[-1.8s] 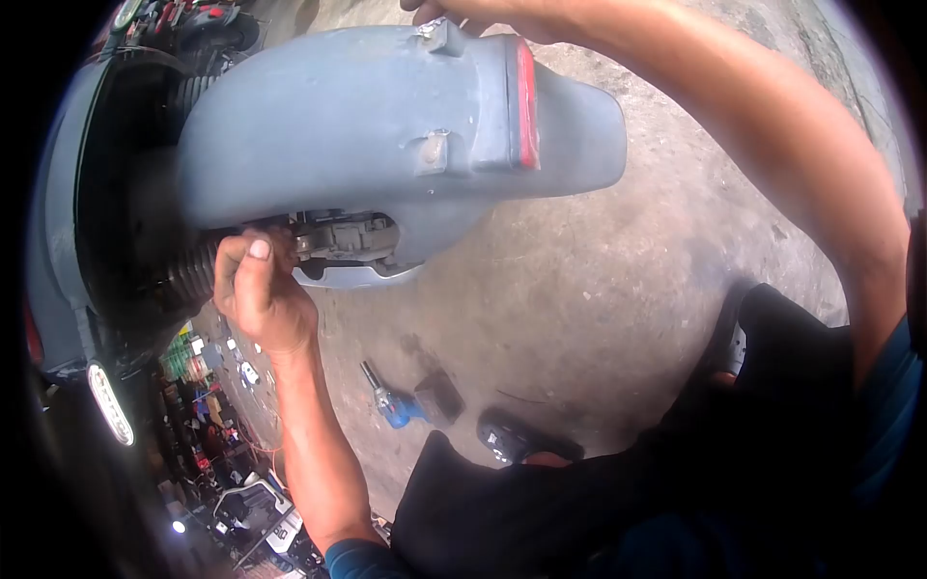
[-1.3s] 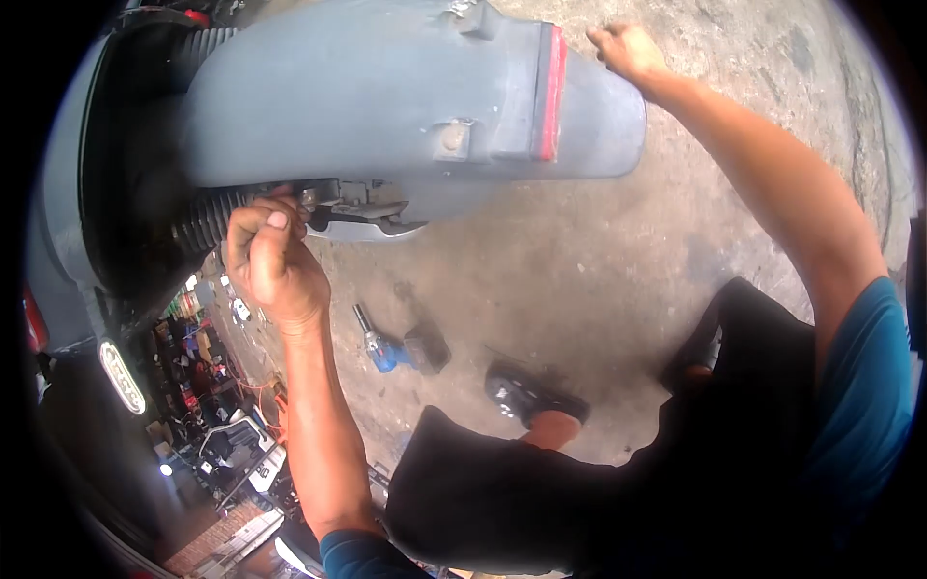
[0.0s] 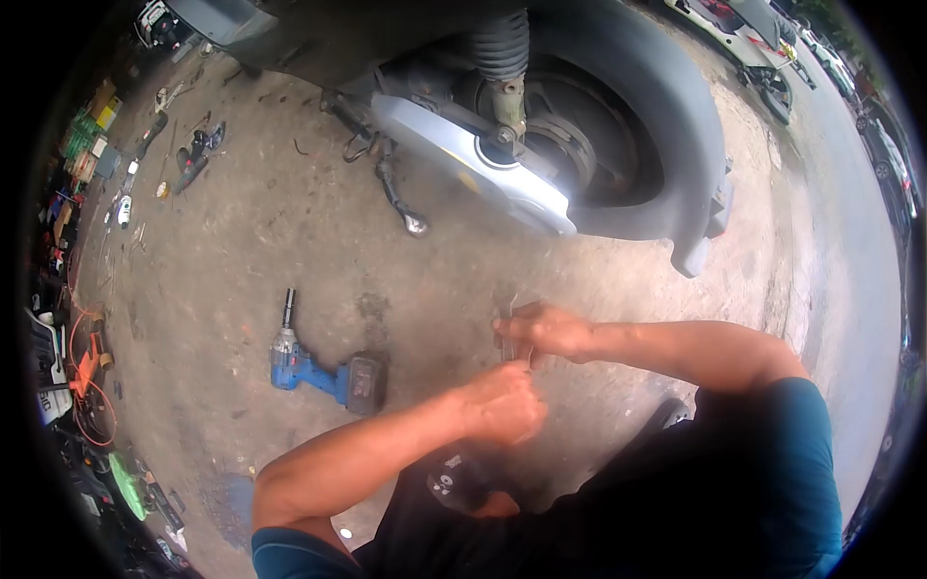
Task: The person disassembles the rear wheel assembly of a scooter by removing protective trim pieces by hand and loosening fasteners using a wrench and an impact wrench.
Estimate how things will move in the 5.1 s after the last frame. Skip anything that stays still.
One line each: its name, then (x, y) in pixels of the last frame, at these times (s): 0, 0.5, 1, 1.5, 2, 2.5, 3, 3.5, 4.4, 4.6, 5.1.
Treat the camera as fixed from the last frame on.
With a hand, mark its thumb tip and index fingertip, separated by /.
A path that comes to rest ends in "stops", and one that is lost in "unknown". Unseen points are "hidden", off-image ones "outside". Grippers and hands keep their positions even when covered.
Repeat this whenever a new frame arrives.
silver open-end wrench: (511, 336) (504, 351) (500, 352) (504, 347) (502, 346) (511, 321) (573, 220) (570, 214) (592, 147) (591, 145) (566, 138)
left hand: (531, 422)/(517, 417) (519, 424)/(508, 423) (514, 425)/(505, 421) (516, 423)/(509, 419) (517, 423)/(510, 420) (540, 406)/(526, 405) (575, 320)/(557, 293) (581, 291)/(573, 285) (508, 307)/(502, 304) (497, 318)/(492, 314) (489, 326)/(486, 322)
right hand: (497, 325)/(502, 345) (498, 343)/(489, 347) (494, 344)/(492, 351) (496, 342)/(496, 352) (495, 342)/(497, 352) (508, 335)/(509, 333) (574, 209)/(580, 220) (574, 227)/(570, 230) (610, 183)/(609, 174) (618, 197)/(619, 169) (605, 186)/(592, 158)

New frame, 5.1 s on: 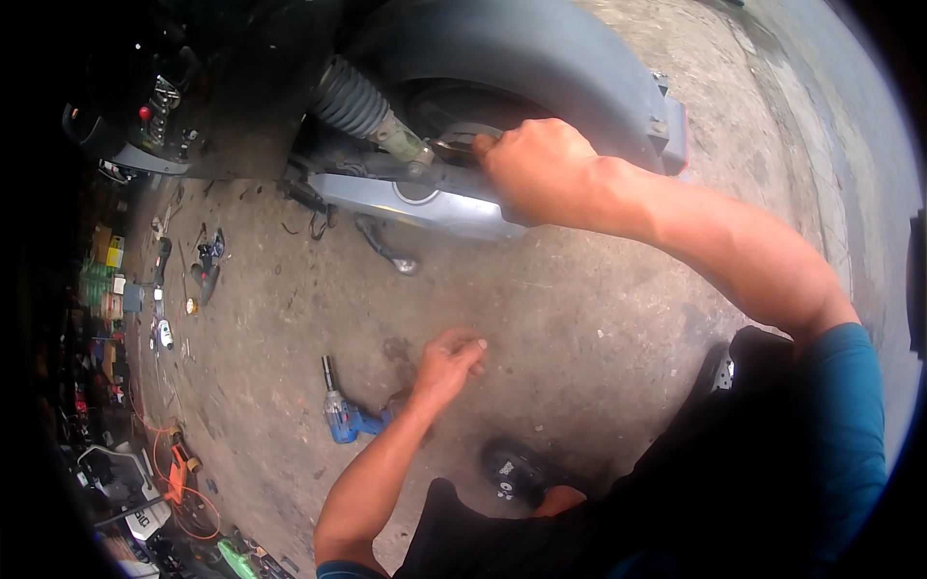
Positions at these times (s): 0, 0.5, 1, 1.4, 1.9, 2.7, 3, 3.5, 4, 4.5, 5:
silver open-end wrench: (461, 149) (437, 144) (438, 150) (449, 145) (443, 147) (463, 145) (464, 142) (458, 142) (462, 159) (473, 157) (481, 153)
left hand: (482, 344)/(481, 339) (475, 341)/(473, 339) (463, 332)/(459, 331) (453, 312)/(449, 312) (437, 297)/(435, 293) (438, 277)/(436, 270) (386, 218)/(377, 205) (408, 108)/(398, 111) (402, 113)/(392, 110) (403, 122)/(388, 109) (399, 121)/(386, 103)
right hand: (521, 177)/(500, 153) (528, 173)/(488, 164) (514, 176)/(492, 172) (518, 179)/(515, 172) (515, 178)/(511, 170) (528, 176)/(524, 158) (526, 176)/(525, 167) (528, 179)/(528, 170) (480, 170)/(501, 161) (459, 166)/(513, 179) (456, 163)/(523, 169)

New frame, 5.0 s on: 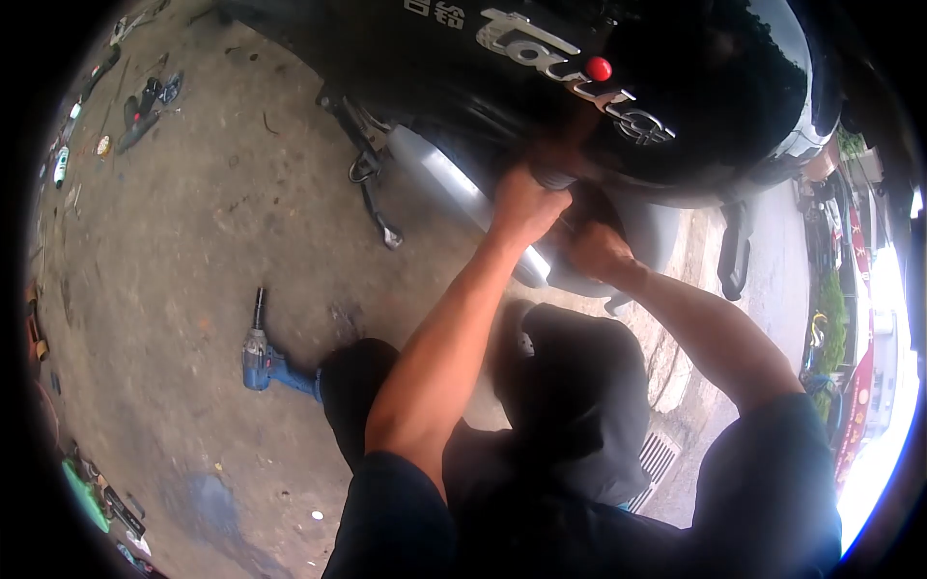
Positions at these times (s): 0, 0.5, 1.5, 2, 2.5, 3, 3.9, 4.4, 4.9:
left hand: (563, 192)/(559, 166) (558, 189)/(556, 170) (559, 190)/(540, 169) (563, 190)/(540, 161) (561, 191)/(538, 165) (561, 188)/(542, 164) (557, 192)/(530, 160) (561, 436)/(536, 424) (566, 453)/(550, 445)
right hand: (550, 229)/(580, 257) (548, 239)/(565, 238) (563, 254)/(567, 252) (556, 246)/(559, 245) (558, 246)/(558, 244) (559, 245)/(560, 246) (556, 251)/(550, 235) (539, 239)/(557, 240) (554, 243)/(573, 265)

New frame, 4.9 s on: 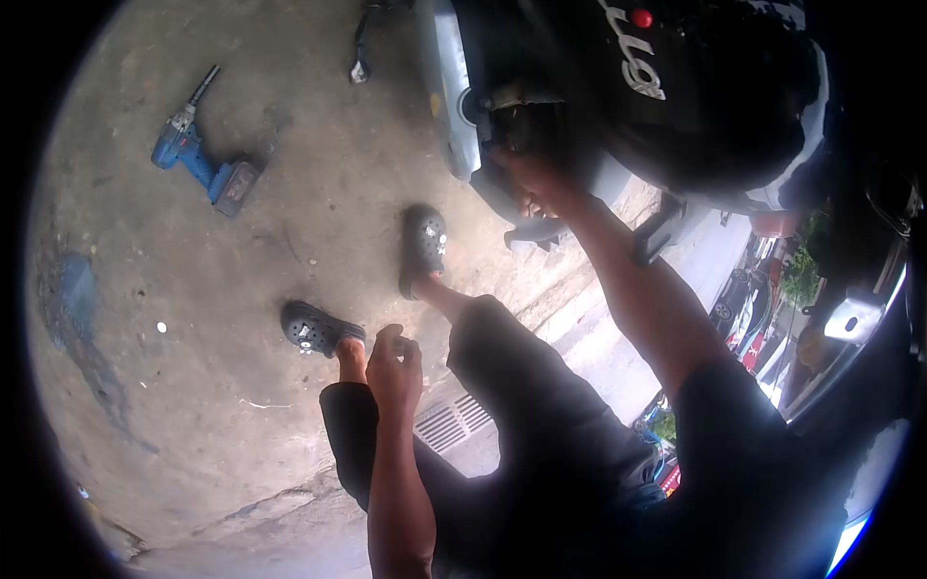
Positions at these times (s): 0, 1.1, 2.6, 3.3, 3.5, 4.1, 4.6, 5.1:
silver open-end wrench: hidden hidden (519, 150) (519, 202) (472, 259) (485, 247) (492, 187) (516, 180)
left hand: (411, 343)/(400, 327) (447, 356)/(440, 343) (447, 332)/(430, 325) (448, 336)/(435, 319) (474, 334)/(462, 312) (491, 279)/(485, 286) (491, 216)/(489, 197) (508, 206)/(510, 187)
right hand: (499, 150)/(503, 179) (526, 164)/(533, 155) (515, 167)/(516, 159) (509, 224)/(507, 226) (479, 281)/(461, 285) (597, 238)/(579, 234) (644, 123)/(649, 103) (671, 111)/(660, 82)

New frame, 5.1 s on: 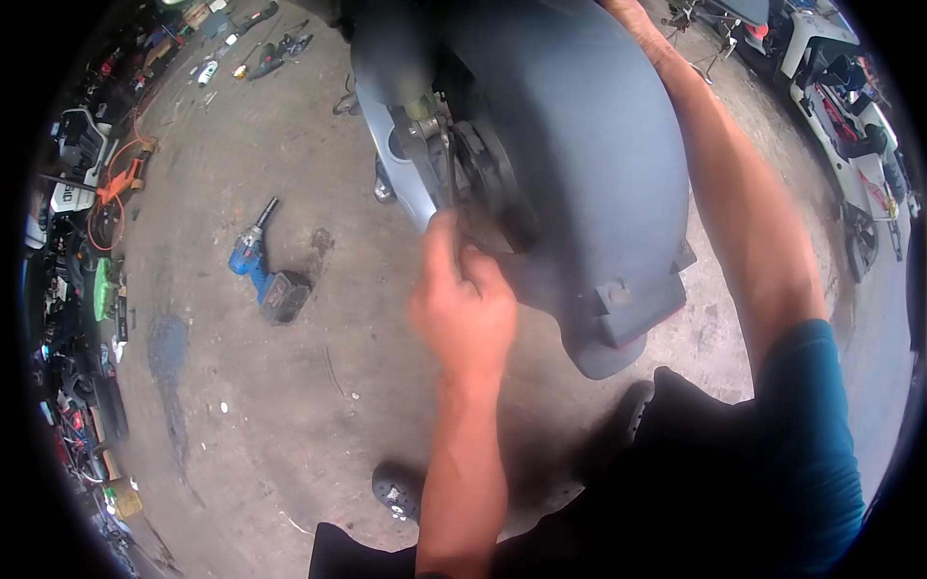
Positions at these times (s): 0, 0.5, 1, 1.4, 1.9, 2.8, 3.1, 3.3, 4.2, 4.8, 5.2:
silver open-end wrench: (452, 195) (465, 188) (468, 160) (482, 175) (471, 179) (429, 130) (412, 240) (395, 252) (438, 234) (450, 232) (456, 205)
left hand: (467, 251)/(449, 213) (474, 228)/(463, 195) (478, 191)/(461, 171) (498, 190)/(484, 160) (484, 193)/(475, 169) (421, 142)/(409, 129) (407, 257)/(392, 248) (392, 270)/(384, 262) (462, 254)/(429, 232) (468, 265)/(446, 237) (475, 242)/(457, 213)
right hand: outside outside outside outside outside outside outside outside outside outside/(574, 0) outside/(581, 1)

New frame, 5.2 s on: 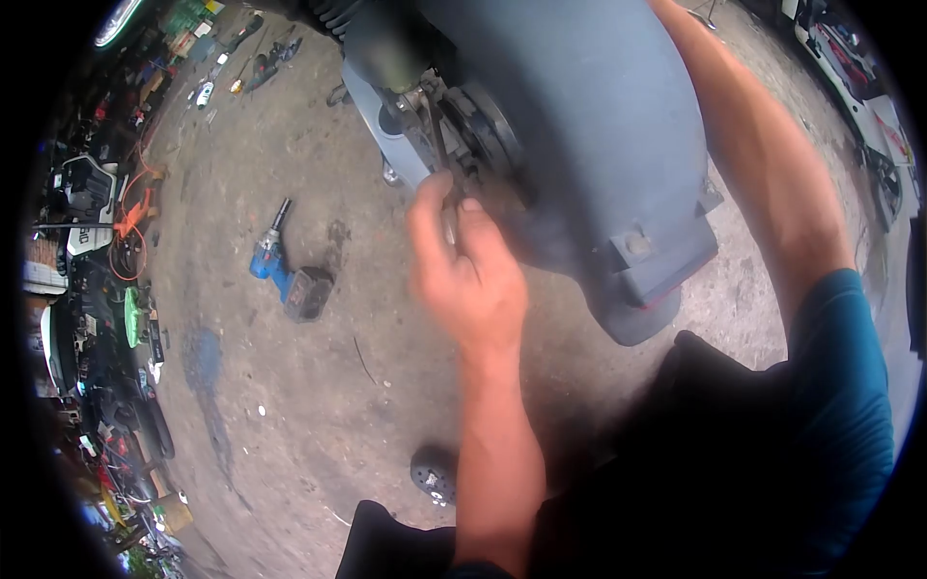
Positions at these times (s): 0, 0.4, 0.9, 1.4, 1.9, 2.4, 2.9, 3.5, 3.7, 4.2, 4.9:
silver open-end wrench: (442, 166) (454, 145) (448, 130) (435, 112) (419, 106) (396, 109) (387, 169) (429, 166) (412, 150) (409, 119) (395, 116)
left hand: (468, 204)/(445, 175) (477, 178)/(462, 149) (485, 168)/(464, 140) (486, 146)/(469, 134) (470, 125)/(463, 115) (452, 124)/(432, 116) (436, 199)/(398, 185) (510, 235)/(427, 215) (488, 227)/(423, 201) (470, 179)/(430, 169) (467, 136)/(433, 131)
right hand: outside outside outside outside outside outside (425, 184)/(440, 149) (420, 197)/(434, 201) (413, 188)/(428, 175) (425, 127)/(421, 135) (401, 103)/(401, 113)

